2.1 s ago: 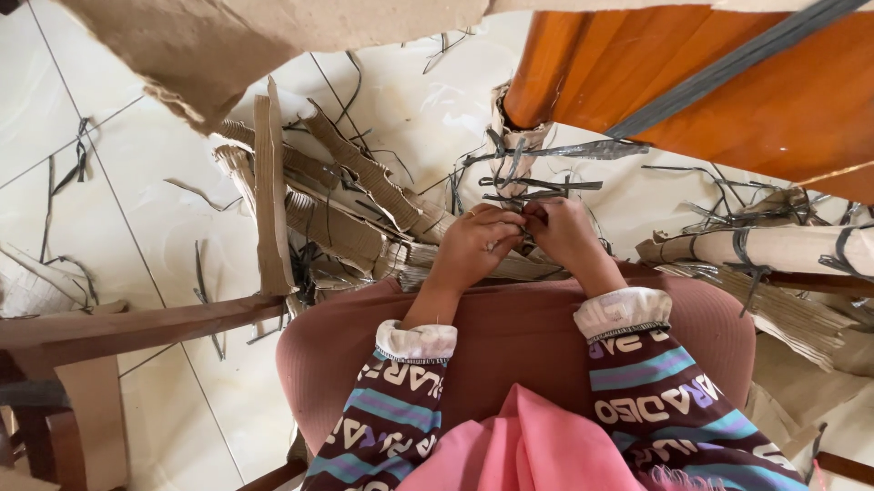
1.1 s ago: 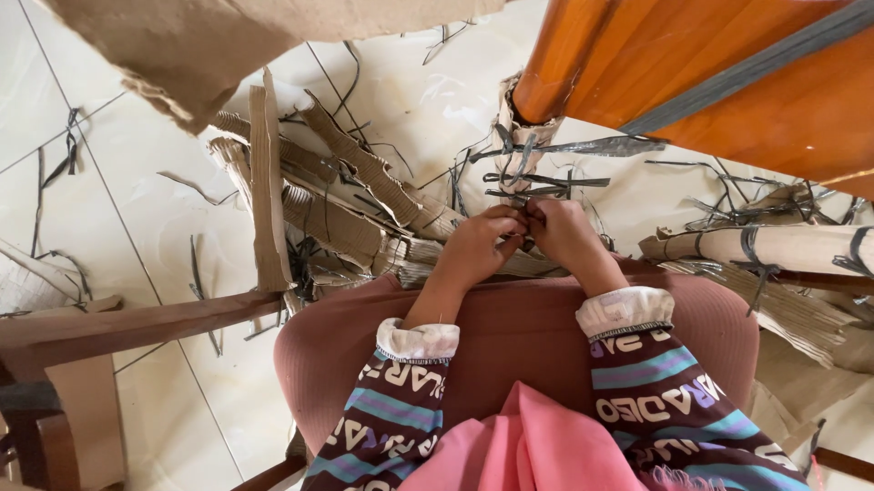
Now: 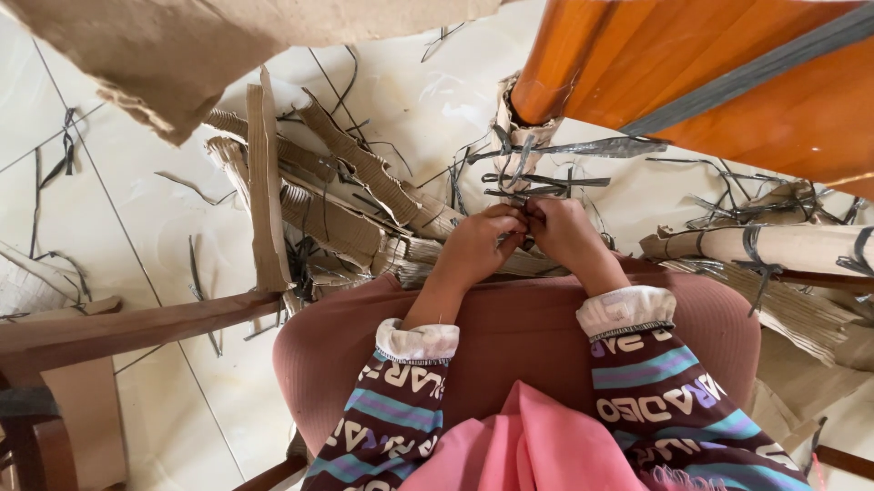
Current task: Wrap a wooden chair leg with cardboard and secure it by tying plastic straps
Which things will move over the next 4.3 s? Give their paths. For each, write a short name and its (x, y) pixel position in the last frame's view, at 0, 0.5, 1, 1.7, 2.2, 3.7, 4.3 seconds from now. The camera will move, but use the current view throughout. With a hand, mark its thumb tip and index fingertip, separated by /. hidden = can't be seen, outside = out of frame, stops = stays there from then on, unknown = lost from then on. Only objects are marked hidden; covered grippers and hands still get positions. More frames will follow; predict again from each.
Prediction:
right hand: (532, 219)/(526, 214) (532, 221)/(530, 217) (531, 219)/(526, 215) (530, 222)/(530, 219) (532, 224)/(529, 221) (513, 225)/(519, 219) (523, 222)/(524, 216)

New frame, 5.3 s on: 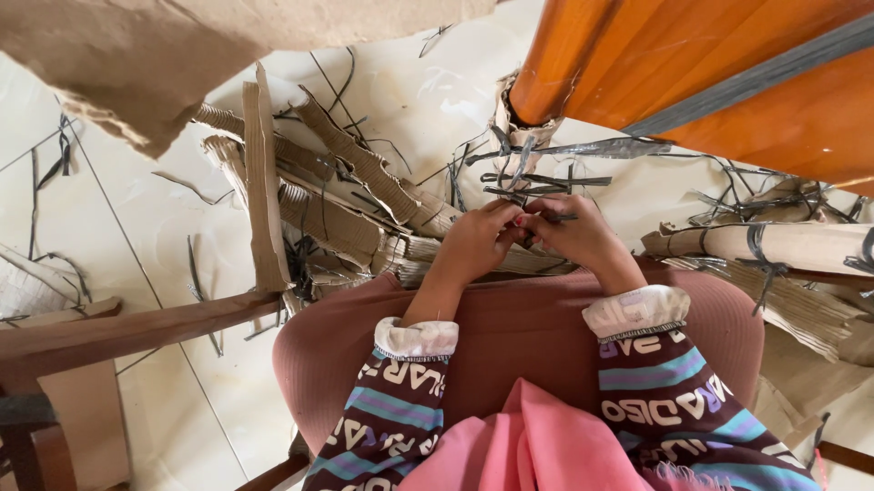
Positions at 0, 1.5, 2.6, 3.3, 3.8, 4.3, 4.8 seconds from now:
dark grey plastic strap: (531, 214) (525, 219) (524, 225) (529, 245) (523, 255) (508, 242) (520, 229)
left hand: (524, 233)/(519, 226) (516, 238)/(512, 238) (518, 243)/(521, 244) (518, 267)/(526, 275) (521, 276)/(529, 285) (500, 225)/(497, 224) (515, 219)/(508, 216)
right hand: (523, 222)/(521, 219) (517, 232)/(519, 225) (528, 218)/(527, 227) (514, 215)/(523, 208) (508, 227)/(521, 233) (515, 233)/(519, 238) (511, 254)/(518, 253)

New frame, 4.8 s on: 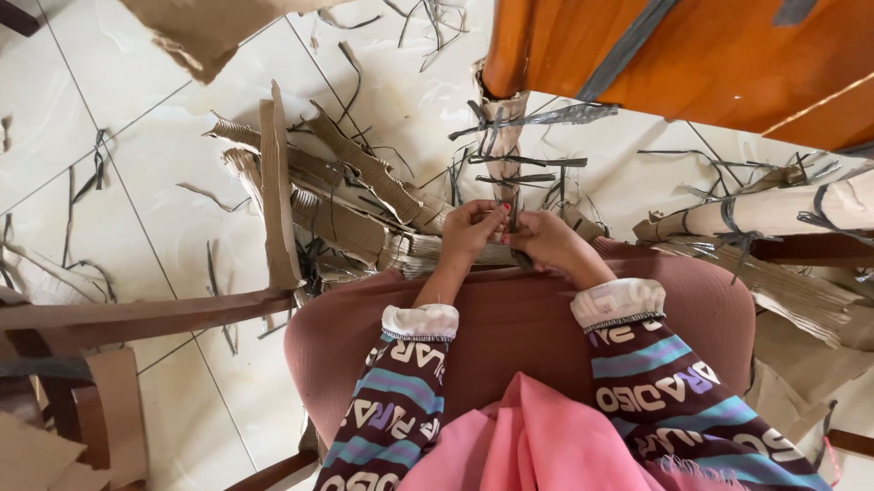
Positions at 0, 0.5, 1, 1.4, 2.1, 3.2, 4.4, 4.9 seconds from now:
dark grey plastic strap: (513, 218) (516, 219) (519, 211) (506, 208) (504, 211) (500, 208) (498, 211) (501, 193)
left hand: (507, 208)/(502, 207) (514, 209)/(505, 210) (513, 213)/(509, 213) (512, 218)/(506, 216) (502, 218)/(501, 210) (507, 215)/(497, 204) (479, 213)/(484, 215) (460, 197)/(473, 205)
right hand: (505, 242)/(512, 242) (503, 244)/(510, 237) (508, 219)/(508, 206) (510, 206)/(509, 197) (515, 200)/(515, 197) (510, 203)/(511, 200) (526, 203)/(523, 193) (546, 183)/(542, 176)

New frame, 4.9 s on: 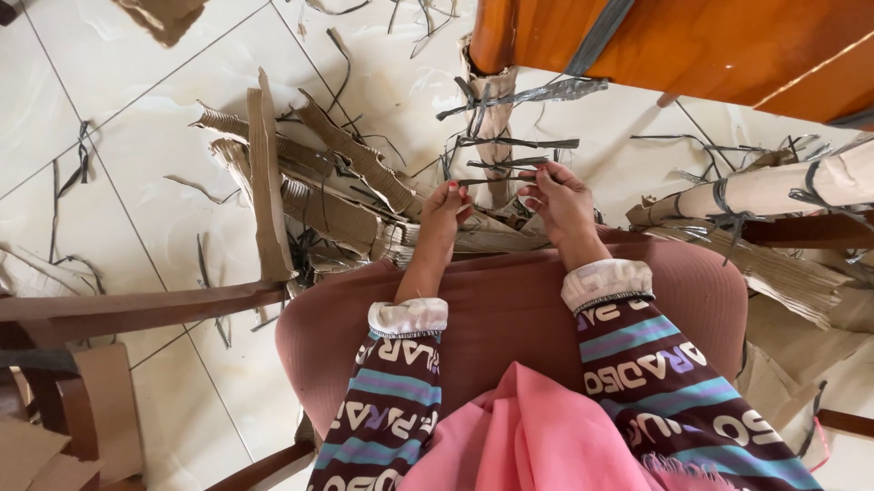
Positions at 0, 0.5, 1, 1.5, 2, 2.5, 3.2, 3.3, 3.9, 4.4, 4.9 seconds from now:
left hand: (453, 184)/(466, 192) (454, 180)/(459, 193) (459, 181)/(464, 195) (458, 175)/(464, 192) (473, 177)/(479, 195) (483, 181)/(489, 196) (485, 184)/(491, 197) (486, 185)/(491, 198) (492, 189)/(496, 201) (496, 190)/(499, 202) (502, 192)/(503, 205)
right hand: (539, 169)/(536, 162) (519, 174)/(514, 178) (507, 187)/(509, 200) (509, 176)/(520, 196) (508, 175)/(518, 194) (501, 184)/(510, 199) (500, 191)/(508, 205) (500, 192)/(509, 206) (498, 199)/(510, 211) (498, 203)/(508, 210) (497, 211)/(502, 211)

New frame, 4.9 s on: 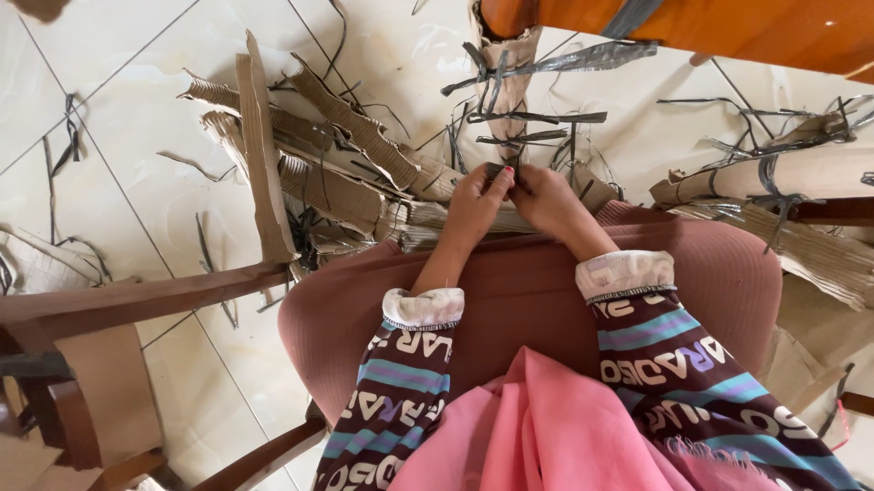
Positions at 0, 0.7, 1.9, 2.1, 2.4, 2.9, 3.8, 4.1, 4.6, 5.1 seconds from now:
left hand: (513, 171)/(514, 185) (500, 165)/(505, 181) (500, 163)/(499, 162) (503, 161)/(503, 166) (514, 159)/(511, 165) (517, 170)/(510, 162) (513, 175)/(514, 165) (509, 170)/(506, 164) (512, 171)/(508, 169) (511, 174)/(510, 169)
right hand: (507, 190)/(513, 190) (519, 163)/(528, 197) (535, 153)/(527, 174) (541, 157)/(528, 177) (532, 179)/(516, 178) (509, 199)/(514, 219) (515, 178)/(515, 170) (511, 176)/(516, 168) (512, 176)/(518, 170) (519, 169)/(527, 163)

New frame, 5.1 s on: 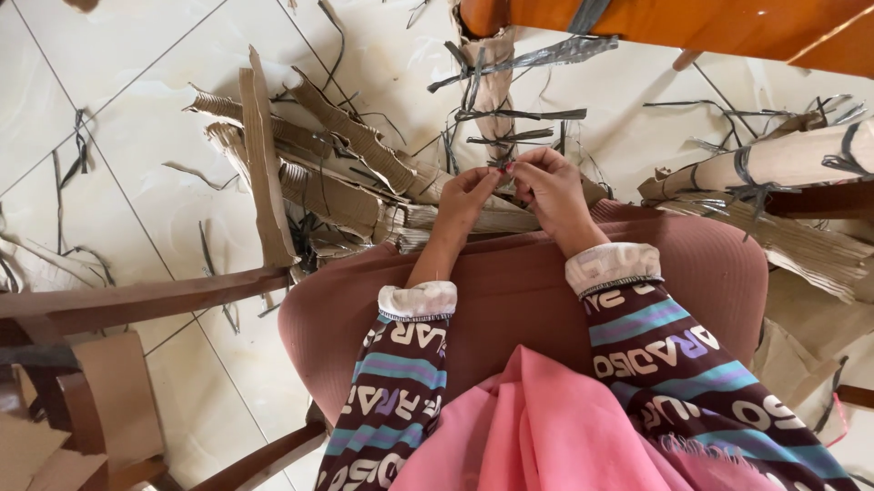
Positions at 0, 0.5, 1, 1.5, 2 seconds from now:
dark grey plastic strap: (503, 166) (513, 163) (506, 168) (505, 159) (506, 149)
left hand: (501, 171)/(501, 168) (506, 171)/(509, 157) (500, 176)/(499, 170) (473, 164)/(474, 155) (558, 393)/(560, 372)
right hand: (508, 166)/(516, 160) (518, 165)/(522, 152) (517, 161)/(517, 153) (531, 159)/(532, 150) (509, 223)/(509, 216)

